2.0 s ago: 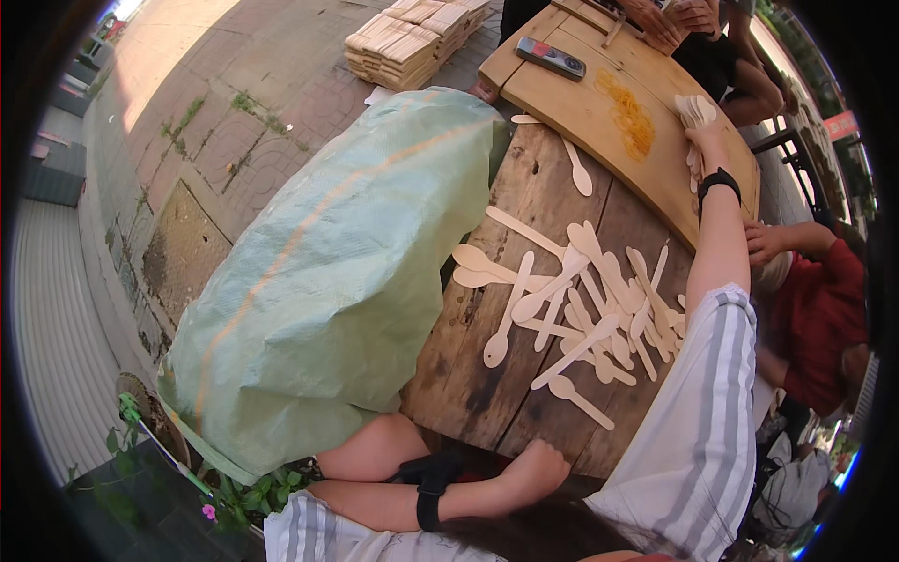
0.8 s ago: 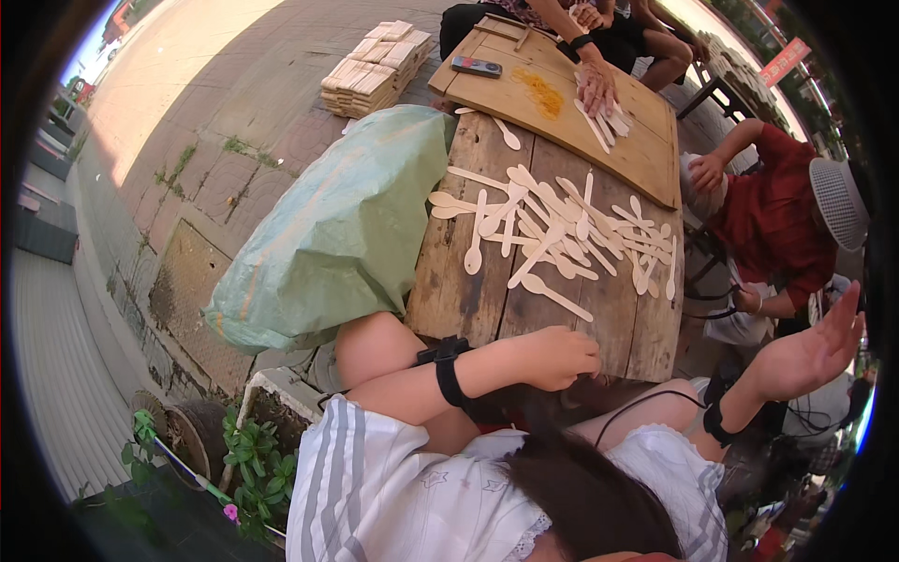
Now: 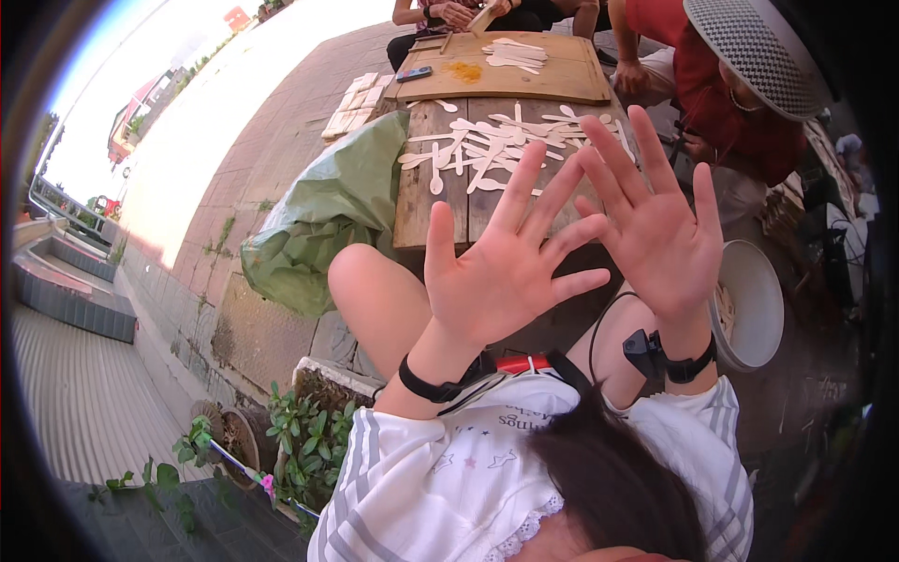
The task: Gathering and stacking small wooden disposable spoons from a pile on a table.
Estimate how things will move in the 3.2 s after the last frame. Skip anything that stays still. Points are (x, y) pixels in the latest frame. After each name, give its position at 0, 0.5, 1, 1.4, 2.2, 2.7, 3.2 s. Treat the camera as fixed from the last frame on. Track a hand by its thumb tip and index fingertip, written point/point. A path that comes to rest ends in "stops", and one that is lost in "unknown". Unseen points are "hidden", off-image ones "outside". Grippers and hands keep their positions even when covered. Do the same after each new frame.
bunch of wooden spoons: hidden hidden hidden hidden (549, 170) (502, 150) (473, 125)
wooden spoon: hidden hidden hidden hidden hidden (586, 147) (556, 150)
left hand: (431, 194)/(534, 144) (459, 208)/(474, 201) (551, 254)/(568, 259) (552, 244)/(566, 243) (538, 193)/(533, 194) (504, 163)/(514, 168) (489, 141)/(486, 144)
right hand: (713, 162)/(627, 114) (693, 136)/(679, 116) (599, 153)/(615, 153) (602, 163)/(613, 159) (573, 140)/(578, 149) (600, 156)/(607, 148) (578, 152)/(582, 143)

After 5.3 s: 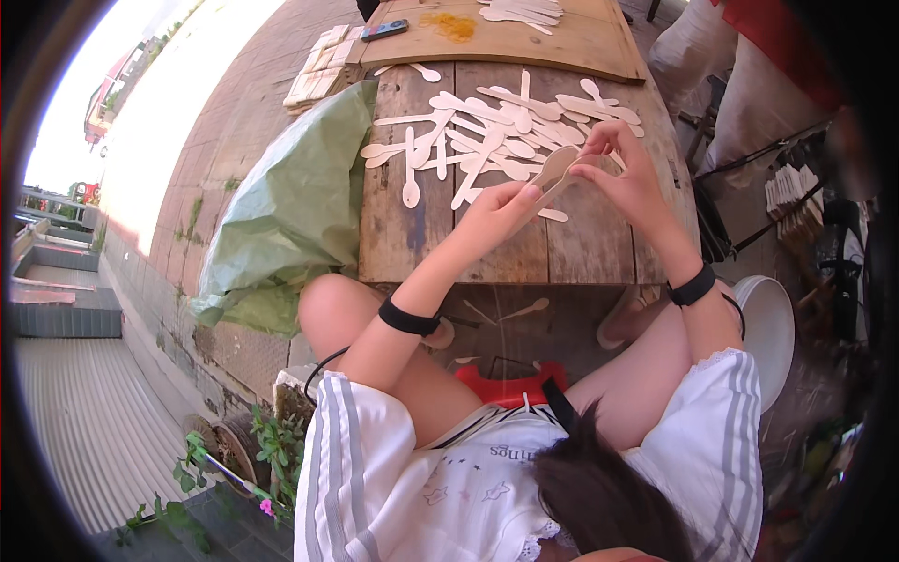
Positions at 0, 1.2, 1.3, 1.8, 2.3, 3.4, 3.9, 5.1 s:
bunch of wooden spoons: (546, 180) (558, 197) (549, 192) (538, 174) (567, 193) (551, 212) (452, 158) (464, 158)
wooden spoon: hidden hidden (612, 156) (607, 158) (572, 188) hidden hidden hidden
wooden spoon: hidden hidden hidden hidden hidden hidden (547, 155) (523, 156)
left hand: (533, 189)/(544, 202) (556, 211)/(567, 237) (548, 207)/(559, 230) (538, 191)/(548, 212) (557, 211)/(552, 220) (561, 232)/(560, 239) (478, 161)/(469, 184) (477, 150)/(498, 170)
right hand: (576, 171)/(591, 144) (589, 144)/(573, 136) (611, 136)/(612, 127) (633, 182)/(636, 180) (599, 184)/(602, 176) (567, 157)/(552, 144) (551, 209)/(559, 203) (550, 191)/(553, 181)

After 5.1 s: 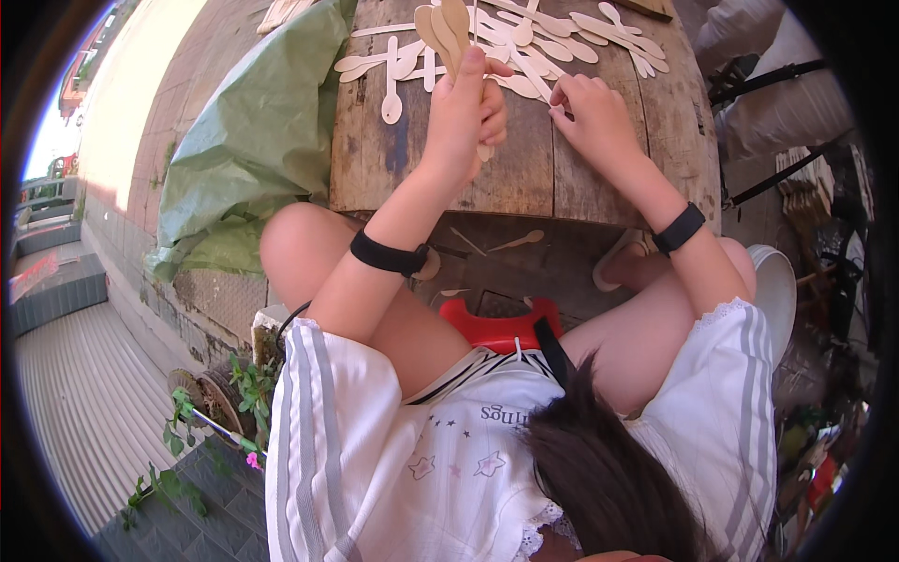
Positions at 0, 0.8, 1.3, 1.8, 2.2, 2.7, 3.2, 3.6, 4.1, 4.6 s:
bunch of wooden spoons: (458, 63) (484, 71) (452, 65) (456, 73) (477, 81) (443, 82) (472, 76) (453, 50) (496, 70) (451, 70)
wooden spoon: (528, 72) (505, 81) hidden hidden hidden hidden hidden hidden hidden hidden
wooden spoon: hidden (543, 96) (539, 102) (565, 66) (493, 89) hidden hidden hidden hidden hidden
wooden spoon: hidden hidden hidden hidden hidden hidden (517, 83) (544, 70) (519, 56) hidden
left hand: (475, 54)/(500, 80) (502, 65)/(521, 89) (475, 59)/(473, 86) (479, 57)/(490, 78) (496, 70)/(506, 89) (456, 65)/(472, 88) (495, 73)/(502, 94) (479, 55)/(499, 75) (513, 68)/(530, 102) (461, 49)/(467, 89)
right hand: (558, 113)/(562, 102) (535, 125)/(533, 115) (577, 114)/(579, 105) (575, 109)/(572, 117) (507, 125)/(508, 132) (532, 102)/(543, 82) (535, 88)/(541, 79) (567, 73)/(570, 67) (534, 51)/(546, 33) (508, 108)/(517, 97)

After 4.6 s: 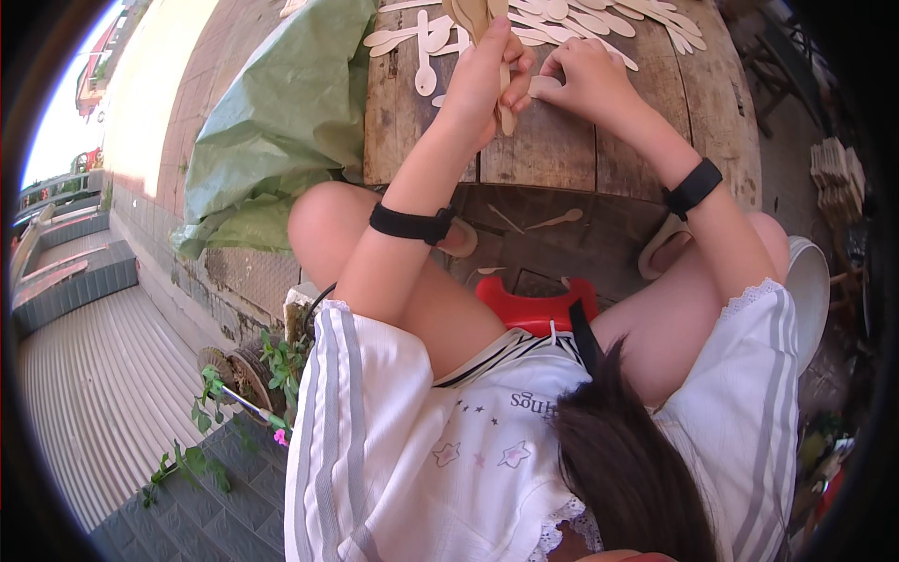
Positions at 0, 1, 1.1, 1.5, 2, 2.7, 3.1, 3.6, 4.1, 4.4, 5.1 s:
bunch of wooden spoons: (486, 39) (499, 52) (487, 52) (505, 59) (470, 54) (502, 60) (468, 56) (467, 37) (519, 50) (538, 65) (506, 49)
wooden spoon: hidden (586, 35) (589, 32) (532, 42) hidden hidden hidden hidden hidden hidden hidden
wooden spoon: hidden hidden hidden hidden (534, 48) (516, 61) hidden hidden hidden hidden hidden
wooden spoon: hidden hidden hidden hidden hidden hidden (516, 60) (515, 79) (543, 64) hidden hidden
left hand: (495, 19)/(504, 58) (523, 34)/(524, 48) (510, 32)/(513, 42) (512, 30)/(525, 21) (479, 31)/(481, 32) (497, 24)/(516, 26) (455, 25)/(467, 26) (480, 18)/(487, 18) (542, 46)/(558, 50) (558, 62)/(572, 65) (519, 39)/(531, 35)
right hand: (546, 81)/(555, 70) (611, 59)/(623, 52) (610, 57)/(619, 51) (554, 57)/(548, 55) (567, 68)/(577, 59) (533, 77)/(542, 84) (550, 70)/(554, 54) (541, 82)/(552, 66) (558, 24)/(560, 5) outside (581, 51)/(581, 50)

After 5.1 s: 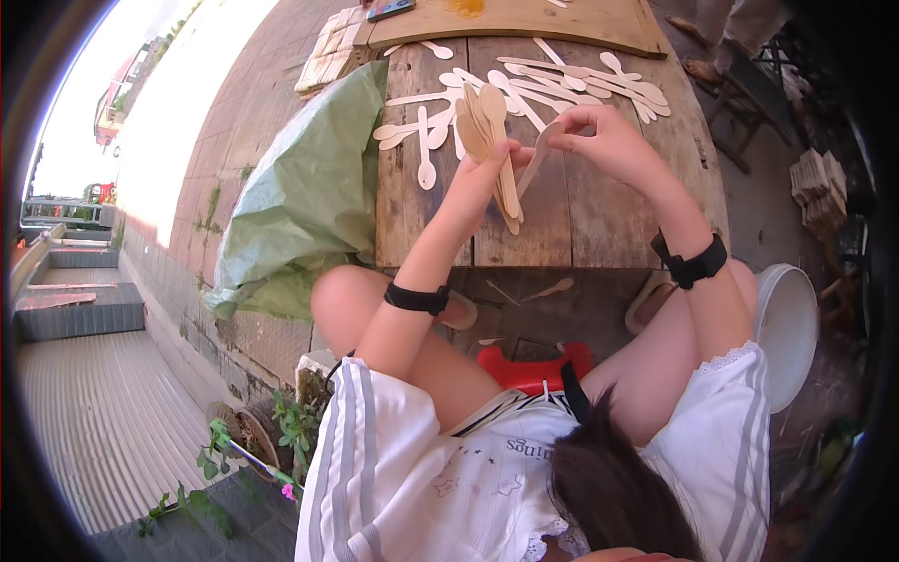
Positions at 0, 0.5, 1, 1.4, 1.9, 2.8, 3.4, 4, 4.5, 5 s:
bunch of wooden spoons: (492, 148) (502, 177) (485, 173) (472, 171) (439, 170) (483, 145) (442, 168) (443, 163) (435, 175) (447, 154)
wooden spoon: hidden (485, 98) (485, 98) (485, 98) (498, 109) (471, 146) hidden hidden hidden hidden
wooden spoon: hidden hidden hidden hidden (388, 136) (388, 136) (452, 107) hidden hidden hidden
left hand: (502, 139)/(512, 132) (514, 158)/(527, 156) (486, 149)/(495, 155) (459, 148)/(479, 140) (425, 149)/(435, 149) (484, 133)/(513, 130) (429, 140)/(451, 151) (427, 135)/(446, 143) (420, 147)/(431, 157) (427, 134)/(453, 116)
right hand: (553, 144)/(554, 141) (549, 119)/(562, 111) (541, 150)/(555, 158) (512, 167)/(531, 177) (540, 122)/(548, 113) (473, 114)/(464, 83) (491, 129)/(508, 129) (477, 129)/(481, 137) (487, 119)/(484, 109) (465, 135)/(476, 144)

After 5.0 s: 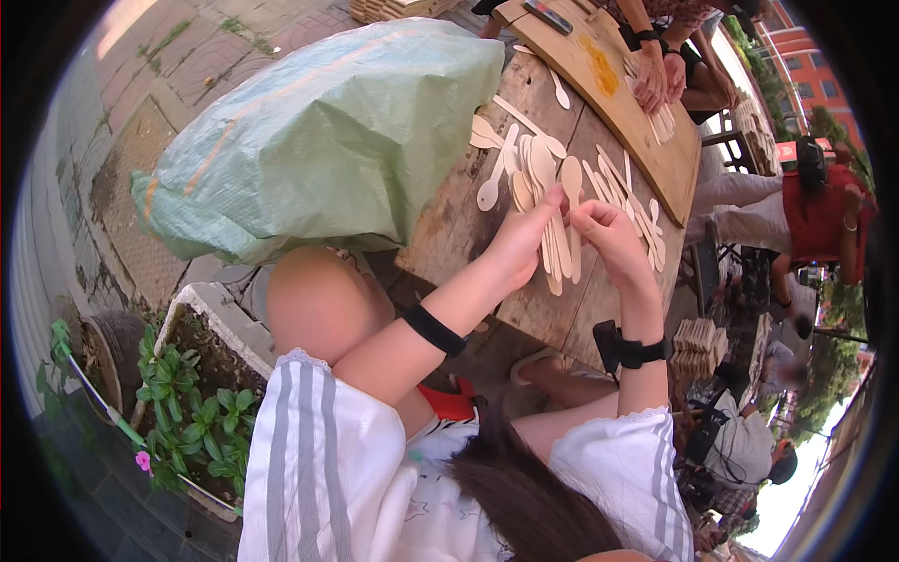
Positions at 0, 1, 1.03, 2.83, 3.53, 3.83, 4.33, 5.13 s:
bunch of wooden spoons: (545, 211) (504, 189) (506, 189) (467, 153) (479, 154) (480, 154) (497, 156) (516, 194)
wooden spoon: hidden hidden hidden (535, 203) (538, 203) (539, 204) (586, 160) hidden
left hand: (550, 185)/(571, 184) (516, 150)/(542, 160) (519, 153)/(542, 163) (494, 129)/(505, 152) (503, 135)/(517, 136) (506, 133)/(509, 123) (518, 132)/(524, 148) (544, 173)/(543, 182)
right hand: (575, 212)/(571, 223) (575, 229)/(589, 211) (575, 228)/(588, 211) (523, 167)/(532, 158) (533, 180)/(527, 179) (534, 184)/(539, 178) (572, 200)/(564, 201) (560, 155)/(573, 142)

